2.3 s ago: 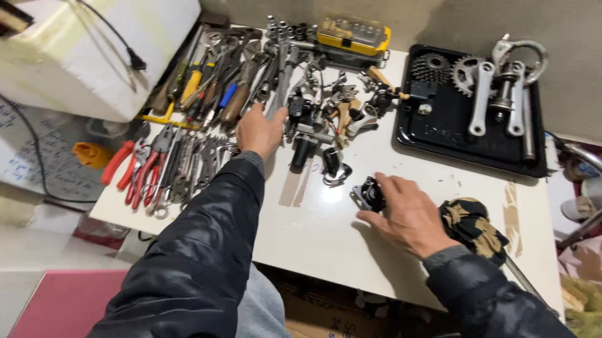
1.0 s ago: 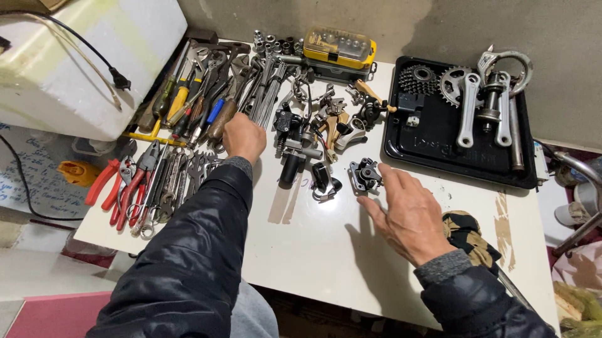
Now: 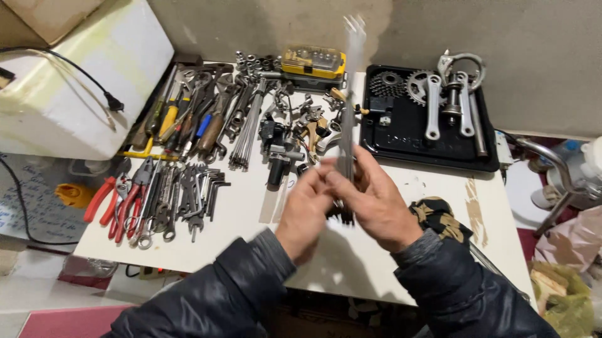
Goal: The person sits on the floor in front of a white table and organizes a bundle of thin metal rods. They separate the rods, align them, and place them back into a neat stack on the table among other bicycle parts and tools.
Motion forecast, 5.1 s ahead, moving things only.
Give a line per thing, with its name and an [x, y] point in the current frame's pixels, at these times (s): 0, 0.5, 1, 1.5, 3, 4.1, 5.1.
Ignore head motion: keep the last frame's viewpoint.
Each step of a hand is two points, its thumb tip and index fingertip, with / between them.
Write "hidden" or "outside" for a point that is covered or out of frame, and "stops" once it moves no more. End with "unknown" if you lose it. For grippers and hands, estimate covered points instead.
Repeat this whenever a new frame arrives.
tied bundle of metal spokes: [348, 131] [357, 174] [341, 165] [356, 182] [352, 194] [349, 187] [351, 201]
black and tan cloth: [439, 219] [439, 219] [439, 219] [439, 219] hidden [521, 181] [473, 214]
left hand: [330, 194]/[334, 173] [352, 164]/[364, 149] [350, 161]/[350, 151] [356, 183]/[358, 167] [357, 175]/[364, 175] [353, 166]/[363, 176] [354, 175]/[361, 179]
right hand: [327, 176]/[330, 140] [365, 187]/[343, 188] [353, 189]/[347, 191] [366, 172]/[361, 165] [372, 160]/[373, 164] [534, 186]/[519, 152] [456, 248]/[460, 247]

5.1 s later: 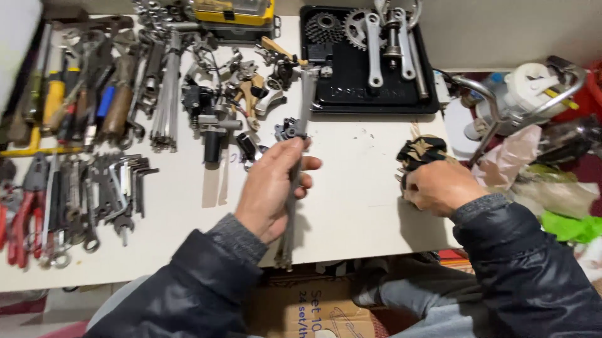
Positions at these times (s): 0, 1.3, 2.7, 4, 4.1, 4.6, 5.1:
tied bundle of metal spokes: [298, 169] outside [200, 163] [308, 181] [309, 170] [326, 156] [324, 160]
black and tan cloth: [421, 160] [439, 167] stops
silver combination wrench: hidden [172, 211] [93, 206] stops
left hand: [297, 140]/[306, 143] outside [190, 146]/[214, 140] [309, 153]/[321, 150] [309, 148]/[319, 149] [326, 151]/[332, 143] [327, 146]/[334, 134]
right hand: [408, 195]/[411, 193] [198, 248]/[191, 231] [226, 160]/[218, 146] [328, 143]/[328, 146] [325, 144]/[326, 146] [353, 135]/[348, 138] [344, 146]/[342, 153]

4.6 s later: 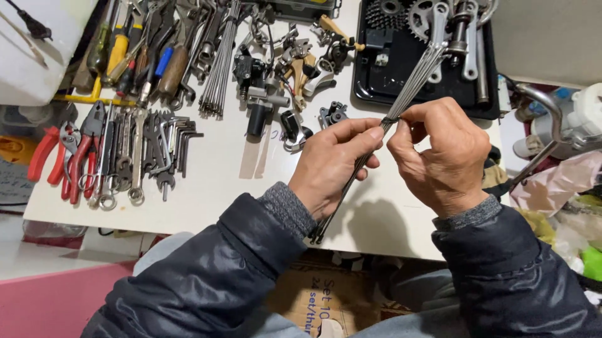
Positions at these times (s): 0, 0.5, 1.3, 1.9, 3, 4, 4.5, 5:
tied bundle of metal spokes: [378, 140] [375, 143] [390, 146] [375, 154] [373, 171] [375, 170] [364, 182] [360, 159]
left hand: [381, 133]/[385, 127] [382, 129]/[390, 118] [392, 141]/[402, 116] [386, 118]/[391, 137] [384, 138]/[393, 141] [386, 137]/[396, 163] [370, 138]/[380, 141] [355, 123]/[361, 123]
right hand: [412, 122]/[406, 123] [401, 131]/[398, 138] [453, 109]/[446, 112] [402, 130]/[398, 123] [403, 129]/[402, 132] [417, 129]/[409, 132] [391, 137]/[386, 142] [354, 170]/[364, 140]

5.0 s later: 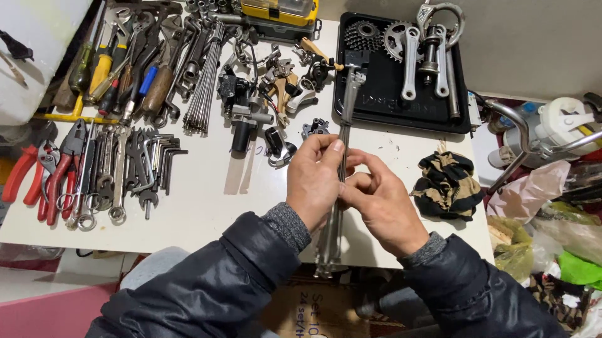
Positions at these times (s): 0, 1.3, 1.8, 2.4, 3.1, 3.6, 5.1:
tied bundle of metal spokes: [340, 174] [334, 170] [330, 164] [338, 165] [354, 159] [367, 156] [430, 129]
single metal spoke: hidden hidden hidden hidden hidden [340, 186] [378, 172]
single metal spoke: hidden hidden hidden hidden hidden [332, 157] [375, 168]
left hand: [333, 140]/[339, 140] [328, 120]/[335, 120] [320, 108]/[319, 105] [332, 112]/[328, 105] [353, 121]/[340, 119] [354, 130]/[349, 128] [368, 179]/[361, 186]
right hand: [334, 185]/[343, 156] [331, 192]/[337, 191] [328, 187]/[338, 189] [346, 166]/[336, 184] [344, 169]/[340, 168] [367, 151]/[353, 150] [429, 111]/[430, 93]

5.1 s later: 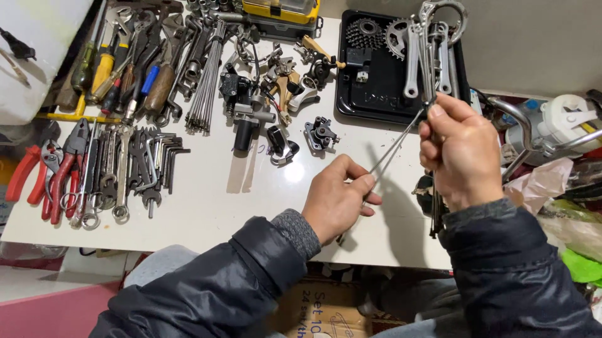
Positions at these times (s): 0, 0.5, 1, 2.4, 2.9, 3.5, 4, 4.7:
tied bundle of metal spokes: [433, 127] [426, 123] [395, 146] [441, 131] [431, 140] [444, 149] [438, 161] [400, 160]
single metal spoke: [381, 169] [256, 114] hidden [297, 174] stops
single metal spoke: [378, 165] [255, 114] hidden hidden hidden [301, 172] stops
single metal spoke: hidden [385, 171] [372, 177] [395, 179] [370, 152] [336, 146] [316, 172] [304, 176]
left hand: [371, 176]/[363, 184] [313, 110]/[329, 115] [331, 90]/[324, 103] [365, 155]/[365, 154] [373, 149]/[378, 145] [348, 144]/[350, 147] [313, 165]/[311, 171] [398, 178]/[388, 171]
right hand: [431, 108]/[433, 90] [422, 122]/[422, 104] [384, 140]/[381, 123] [446, 131]/[451, 109] [429, 138]/[439, 116] [446, 144]/[432, 129] [433, 145]/[427, 136] [400, 147]/[395, 142]

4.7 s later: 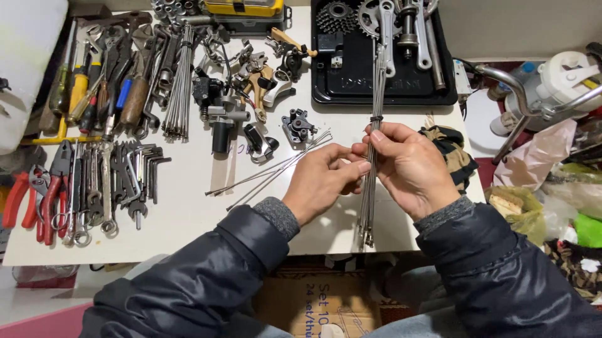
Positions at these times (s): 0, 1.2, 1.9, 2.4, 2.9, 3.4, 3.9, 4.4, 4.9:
tied bundle of metal spokes: [373, 146] [418, 112] [416, 122] [435, 117] [423, 143] [418, 119] [415, 122] [412, 126] [400, 131]
small bunch of metal spokes: hidden [372, 165] [364, 174] [361, 192] [317, 148] [365, 172] [354, 169] [367, 179] [369, 199]
left hand: [369, 164]/[363, 158] [363, 183]/[362, 180] [349, 202]/[346, 204] [353, 206]/[354, 207] [308, 153]/[311, 147] [354, 185]/[359, 171] [344, 175]/[347, 174] [357, 191]/[358, 188] [374, 199]/[369, 196]
right hand: [371, 132]/[367, 127] [420, 104]/[417, 100] [405, 119]/[409, 123] [420, 118]/[419, 99] [411, 137]/[407, 137] [412, 114]/[401, 103] [410, 109]/[399, 107] [405, 113]/[396, 118] [397, 111]/[388, 123]

